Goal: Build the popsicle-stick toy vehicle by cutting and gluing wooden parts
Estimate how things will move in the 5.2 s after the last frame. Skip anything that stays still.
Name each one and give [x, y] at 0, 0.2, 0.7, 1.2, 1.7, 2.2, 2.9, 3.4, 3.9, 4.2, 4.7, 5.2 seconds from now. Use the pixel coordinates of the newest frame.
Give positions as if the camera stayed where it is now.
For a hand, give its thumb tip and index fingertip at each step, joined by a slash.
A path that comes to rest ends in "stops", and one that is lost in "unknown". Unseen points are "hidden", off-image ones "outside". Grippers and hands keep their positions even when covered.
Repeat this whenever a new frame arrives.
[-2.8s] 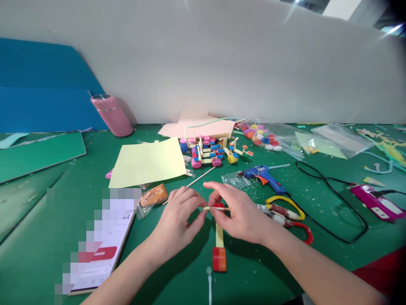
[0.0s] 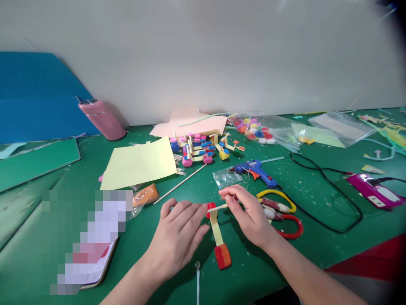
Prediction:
left hand: [200, 223]/[209, 208] [184, 211]/[188, 194] [182, 212]/[186, 231] [206, 205]/[202, 227] [205, 206]/[200, 228] [204, 207]/[203, 227] [202, 217]/[200, 207] [202, 216]/[205, 215] stops
right hand: [229, 198]/[219, 195] [236, 195]/[232, 188] [256, 191]/[257, 212] [226, 205]/[223, 210] [225, 205]/[224, 213] [225, 207]/[223, 214] [230, 202]/[225, 210] [226, 204]/[223, 214] stops

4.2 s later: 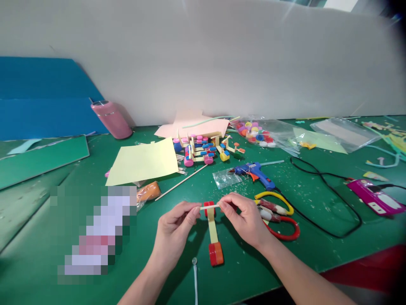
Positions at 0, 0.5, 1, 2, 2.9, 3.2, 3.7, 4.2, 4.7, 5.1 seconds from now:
popsicle-stick toy bike with red wheels: [213, 231] [212, 232] [214, 232] [218, 243] [218, 243] [218, 243] [227, 231] [217, 225] [201, 215] [196, 215]
left hand: [199, 210]/[204, 209] [200, 211]/[204, 209] [202, 212]/[205, 209] [171, 206]/[173, 200] [178, 209]/[179, 213] [186, 214]/[186, 223] [225, 229]/[225, 232] [219, 225]/[219, 235] [205, 205]/[208, 210] [205, 204]/[206, 211]
right hand: [221, 203]/[220, 212] [222, 204]/[219, 212] [222, 204]/[220, 210] [264, 188]/[256, 202] [277, 240]/[266, 222] [275, 211]/[275, 204] [241, 238]/[235, 239] [233, 240]/[224, 236] [230, 227]/[224, 216] [207, 199]/[205, 195]

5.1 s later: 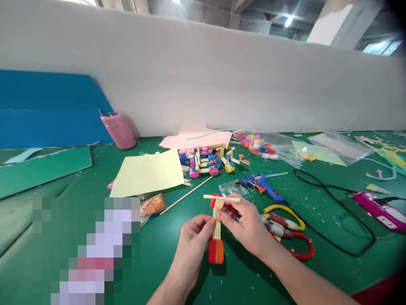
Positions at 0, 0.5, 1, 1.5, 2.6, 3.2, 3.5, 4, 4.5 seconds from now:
popsicle-stick toy bike with red wheels: [217, 229] [216, 230] [216, 230] [212, 238] [214, 237] stops
blue hot glue gun: [261, 184] [261, 184] [261, 184] [261, 184] [261, 184] [261, 182] [268, 177] [268, 176] [291, 166]
left hand: [218, 218]/[219, 226] [210, 218]/[212, 222] [181, 205]/[182, 215] [212, 219]/[212, 211] [210, 214]/[211, 217] [213, 217]/[214, 217] [214, 218]/[215, 216] [204, 191]/[205, 191] [226, 182]/[224, 186]
right hand: [220, 212]/[217, 208] [216, 212]/[213, 213] [216, 212]/[216, 215] [211, 220]/[204, 219] [248, 216]/[246, 212] [271, 193]/[270, 188] [278, 186]/[275, 182] [280, 187]/[276, 184] [294, 177]/[289, 176]

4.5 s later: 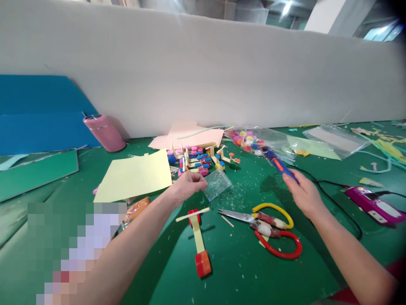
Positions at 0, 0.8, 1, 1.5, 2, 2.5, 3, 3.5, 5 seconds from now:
long wooden dowel: [174, 197] [174, 197] [174, 197] [174, 197] [174, 197] [174, 197] [174, 197] [174, 197] [177, 189]
blue hot glue gun: [278, 164] [258, 179] stops
small clear plastic bag: [216, 184] [232, 190] stops
left hand: [211, 184]/[208, 188] [194, 186]/[194, 188] [179, 205]/[180, 205] [180, 238]/[181, 224] [197, 227]/[198, 229] [186, 231]/[185, 241] [174, 249]/[174, 236] [152, 210]/[153, 221] [164, 207]/[165, 211]
right hand: [281, 176]/[278, 174] [270, 187]/[267, 184] [268, 188]/[267, 184] [283, 203]/[280, 194] [277, 233]/[272, 216] [218, 268]/[217, 234] [215, 250]/[211, 227] [227, 194]/[231, 210] [231, 221]/[228, 223]

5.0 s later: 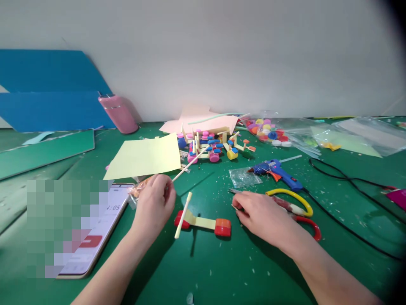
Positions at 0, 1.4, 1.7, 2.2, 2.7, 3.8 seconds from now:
long wooden dowel: [185, 169] [181, 175] [188, 178] [190, 176] [191, 175] [174, 164]
left hand: [171, 186]/[172, 191] [188, 204]/[190, 206] [192, 206]/[193, 210] [192, 206]/[193, 210] [192, 205]/[194, 209] [182, 190]/[182, 195]
right hand: [242, 209]/[239, 212] [203, 219]/[195, 219] [199, 220]/[196, 220] [198, 222]/[192, 208] [199, 221]/[191, 204] [228, 184]/[221, 188]

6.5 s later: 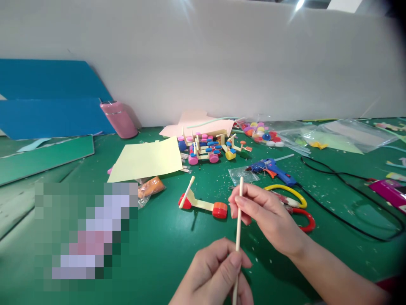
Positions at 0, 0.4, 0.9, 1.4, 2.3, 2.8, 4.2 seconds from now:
long wooden dowel: [238, 242] [243, 243] [237, 243] [246, 243] [278, 178] [229, 156] [207, 171]
left hand: [243, 249]/[249, 269] [252, 243]/[254, 265] [243, 239]/[246, 257] [248, 238]/[254, 256] [193, 206]/[184, 194] [196, 201]/[194, 210] [194, 207]/[192, 217]
right hand: [236, 197]/[232, 205] [252, 174]/[245, 166] [238, 195]/[230, 179] [232, 202]/[222, 189] [236, 185]/[228, 188] [208, 186]/[208, 196] [198, 186]/[201, 192]

